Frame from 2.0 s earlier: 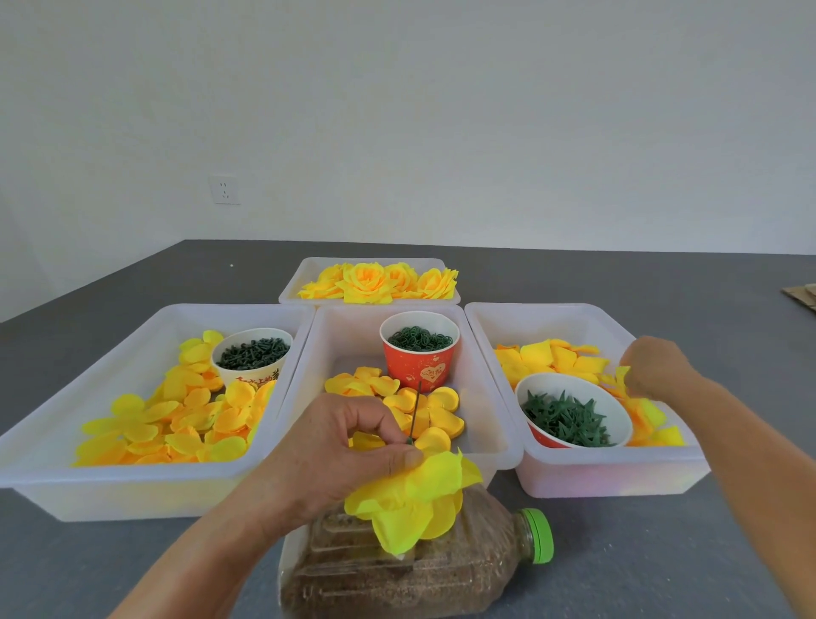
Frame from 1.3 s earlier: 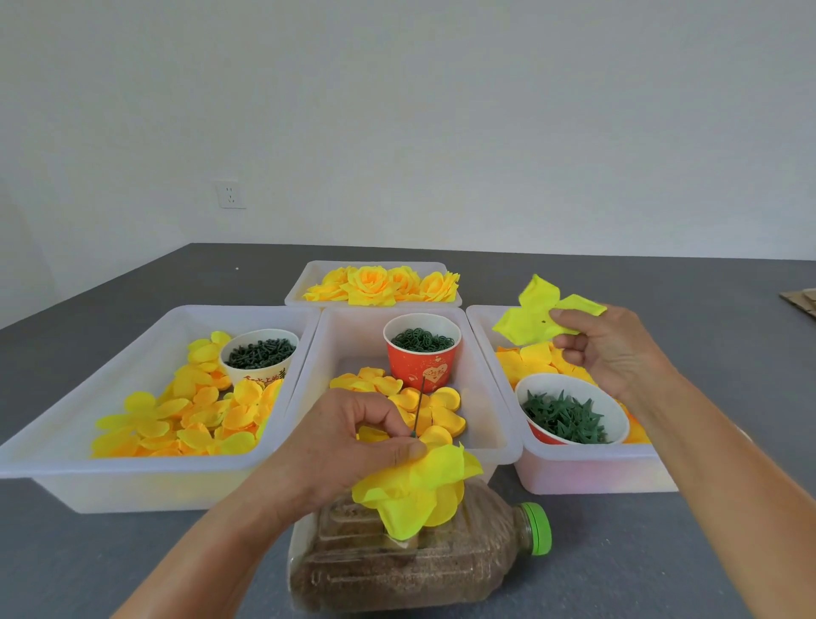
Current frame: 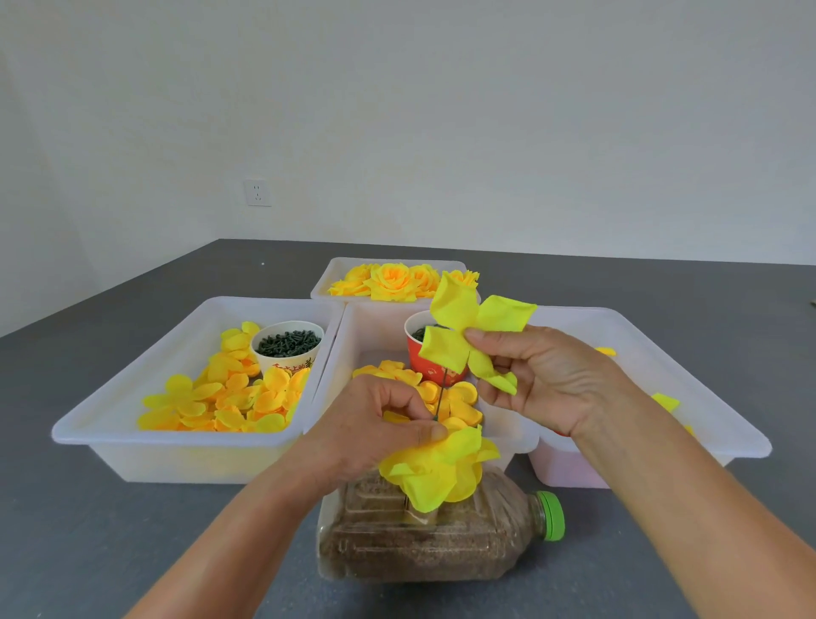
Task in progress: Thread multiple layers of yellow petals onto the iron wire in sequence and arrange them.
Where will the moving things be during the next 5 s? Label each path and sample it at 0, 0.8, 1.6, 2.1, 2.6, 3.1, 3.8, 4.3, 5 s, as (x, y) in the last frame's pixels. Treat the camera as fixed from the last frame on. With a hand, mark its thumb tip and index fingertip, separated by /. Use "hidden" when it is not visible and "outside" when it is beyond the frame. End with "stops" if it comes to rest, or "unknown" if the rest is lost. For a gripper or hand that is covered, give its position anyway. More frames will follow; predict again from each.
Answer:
yellow four-lobed petal layer: (469, 332) (456, 346) (444, 359) (440, 362) (445, 366) (439, 393) (437, 412) stops
left hand: (445, 431)/(435, 435) (457, 456)/(442, 431) (448, 436)/(435, 435) (446, 434)/(437, 429) (445, 432)/(437, 425) (444, 434)/(440, 420) (426, 411)/(405, 431) (406, 390)/(406, 401) (418, 397)/(417, 400)
right hand: (461, 342)/(463, 332) (447, 351)/(449, 342) (436, 366)/(438, 356) (431, 372)/(428, 362) (442, 369)/(438, 362) (434, 399)/(435, 390) (432, 413)/(432, 402) (439, 415)/(439, 392) (438, 412)/(453, 413)

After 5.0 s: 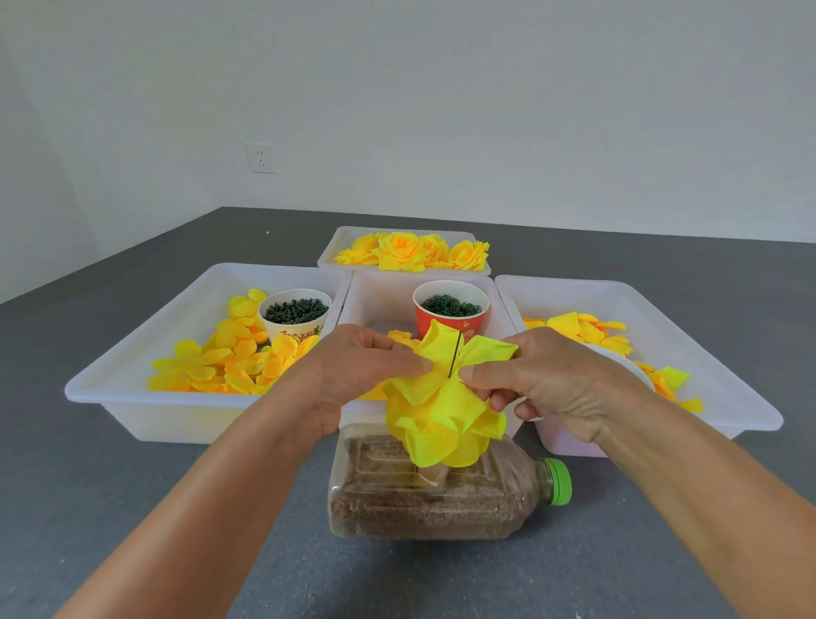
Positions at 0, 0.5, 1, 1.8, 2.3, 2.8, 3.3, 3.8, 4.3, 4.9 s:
yellow artificial flower on iron wire: (444, 426) (442, 423) (443, 421) (446, 426) (446, 427) (448, 429) (450, 432) (445, 434) (443, 435) (463, 425)
yellow four-lobed petal layer: (450, 375) (449, 378) (448, 381) (448, 394) (449, 396) (449, 398) (452, 403) (446, 416) (445, 419) hidden
left hand: (431, 362)/(429, 365) (437, 355)/(426, 361) (437, 355)/(424, 367) (438, 382)/(422, 379) (439, 383)/(423, 379) (438, 393)/(419, 384) (443, 391)/(463, 390) (459, 398)/(454, 388) (461, 393)/(463, 396) (459, 398)/(455, 400)
right hand: (452, 377)/(466, 379) (453, 374)/(466, 390) (453, 388)/(471, 396) (447, 404)/(452, 392) (447, 405)/(454, 389) (446, 408)/(455, 391) (453, 404)/(457, 369) (454, 400)/(445, 400) (455, 401)/(440, 402) (597, 379)/(602, 377)

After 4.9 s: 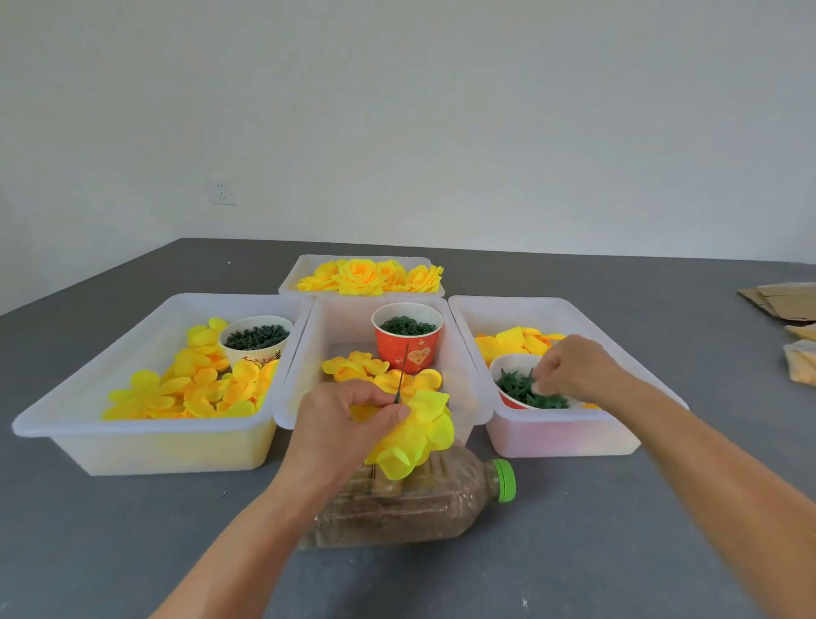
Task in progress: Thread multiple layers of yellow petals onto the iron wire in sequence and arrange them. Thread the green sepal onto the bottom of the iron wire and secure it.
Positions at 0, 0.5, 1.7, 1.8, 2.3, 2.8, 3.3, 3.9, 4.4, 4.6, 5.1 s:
yellow artificial flower on iron wire: (411, 431) (409, 433) (411, 434) (410, 434) (410, 432) (406, 435) (397, 441) (396, 444) (401, 439) stops
green star-shaped sepal: hidden hidden (528, 359) (528, 354) (450, 329) (401, 346) (395, 373) (389, 394) (390, 400) (387, 398) (394, 398)
left hand: (407, 407)/(402, 408) (405, 407)/(400, 410) (407, 406)/(404, 401) (407, 406)/(403, 401) (407, 406)/(401, 407) (408, 404)/(402, 411) (407, 402)/(400, 414) (405, 414)/(386, 397) (404, 421)/(389, 391) (397, 412)/(392, 381) (378, 400)/(382, 405)
right hand: (534, 384)/(540, 383) (533, 398)/(548, 401) (540, 359)/(538, 367) (537, 359)/(536, 365) (450, 332)/(454, 324) (410, 343)/(400, 337) (410, 371)/(405, 376) (391, 403)/(393, 401) (383, 392)/(391, 390) (383, 392)/(388, 391) (403, 408)/(383, 393)

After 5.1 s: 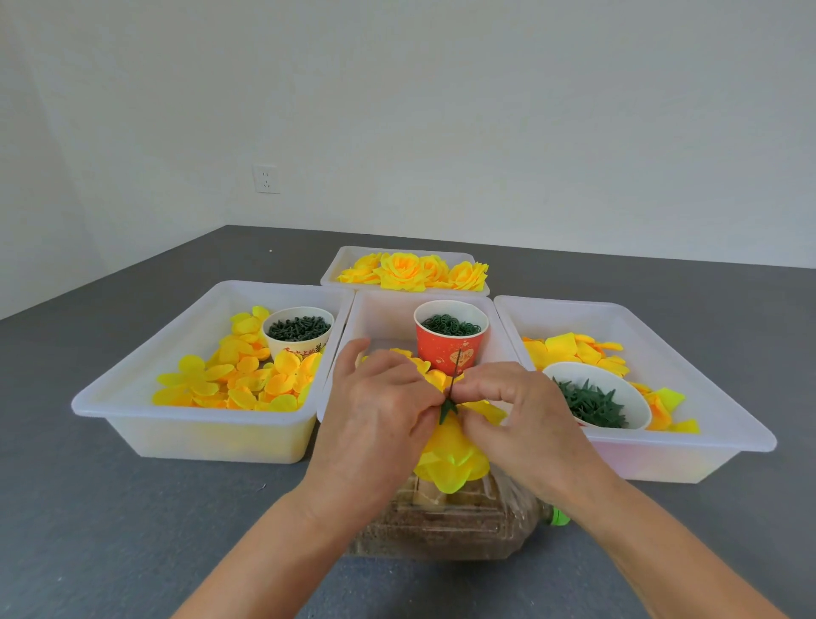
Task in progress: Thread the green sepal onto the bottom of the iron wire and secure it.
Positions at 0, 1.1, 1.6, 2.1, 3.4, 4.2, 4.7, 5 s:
left hand: (431, 407)/(435, 413) (420, 393)/(421, 421) (424, 403)/(420, 414) (434, 399)/(422, 433) (461, 400)/(457, 411) (453, 418)/(444, 413) (450, 417)/(443, 415) (448, 419)/(442, 421)
right hand: (456, 417)/(436, 400) (473, 419)/(476, 444) (437, 406)/(441, 404) (432, 415)/(438, 412) (442, 423)/(454, 432) (445, 414)/(446, 423) stops

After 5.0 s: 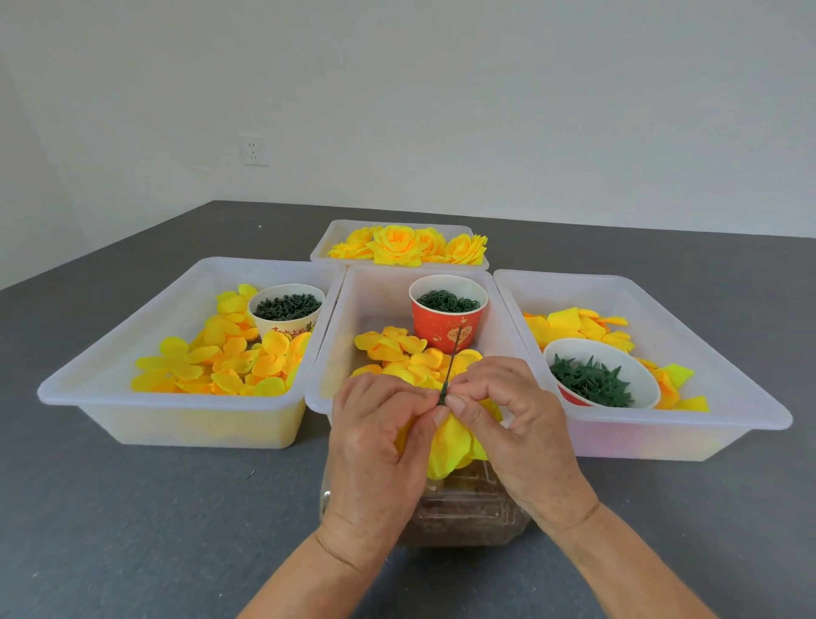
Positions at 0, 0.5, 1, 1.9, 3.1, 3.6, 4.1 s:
yellow artificial flower on iron wire: (447, 438) (439, 433) (436, 439) (433, 434) (431, 436) (454, 438) (448, 438)
left hand: (445, 401)/(438, 403) (418, 373)/(427, 375) (429, 397)/(446, 386) (444, 364)/(450, 358) (462, 377)/(446, 377) (461, 410)/(446, 391) (439, 425)/(431, 410)
right hand: (443, 394)/(442, 401) (437, 384)/(435, 383) (429, 391)/(436, 406) (432, 397)/(423, 389) (430, 400)/(440, 407) (456, 397)/(446, 389) (456, 410)/(459, 402)

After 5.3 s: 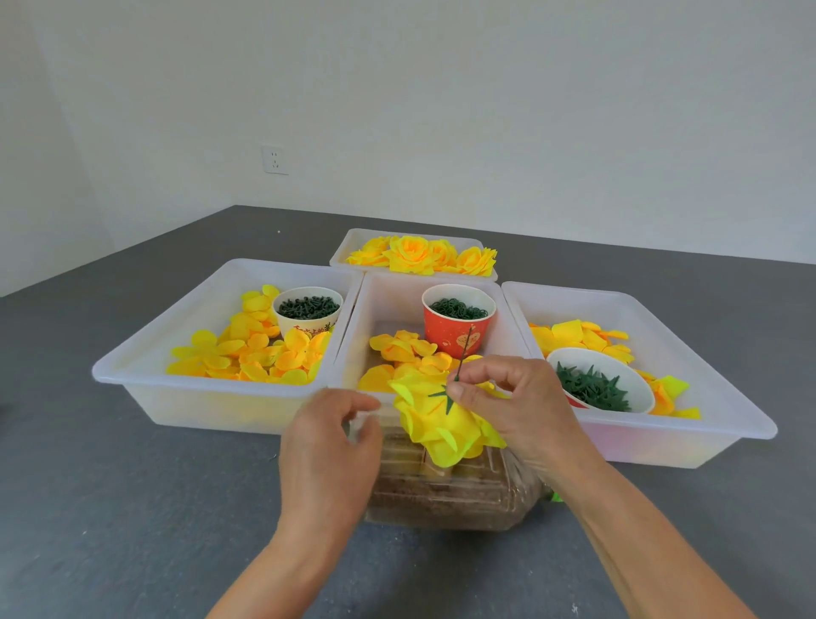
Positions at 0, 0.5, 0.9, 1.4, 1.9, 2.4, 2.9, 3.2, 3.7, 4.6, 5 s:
yellow artificial flower on iron wire: (440, 416) (444, 414) (463, 426) (457, 429) (457, 427) (443, 415) (441, 415) (453, 422) (456, 426) (450, 381) (454, 384)
green star-shaped sepal: (447, 396) (449, 395) (454, 390) (455, 385) (454, 388) (451, 395) (450, 395) (449, 396) (452, 383) (457, 360) (461, 362)
left hand: (371, 414)/(385, 403) (436, 429)/(428, 400) (449, 391)/(450, 395) (451, 409)/(445, 417) (452, 408)/(446, 412) (386, 383)/(397, 362) (415, 420)/(404, 393) (438, 384)/(435, 367) (450, 395)/(447, 387) (449, 416)/(449, 411) (455, 412)/(458, 395)
right hand: (442, 387)/(446, 387) (444, 387)/(453, 394) (446, 388)/(447, 388) (447, 386)/(451, 398) (446, 385)/(447, 387) (446, 384)/(450, 387) (442, 381)/(445, 391) (442, 382)/(449, 392) (443, 384)/(442, 395) (455, 346)/(455, 346) (459, 349)/(457, 348)

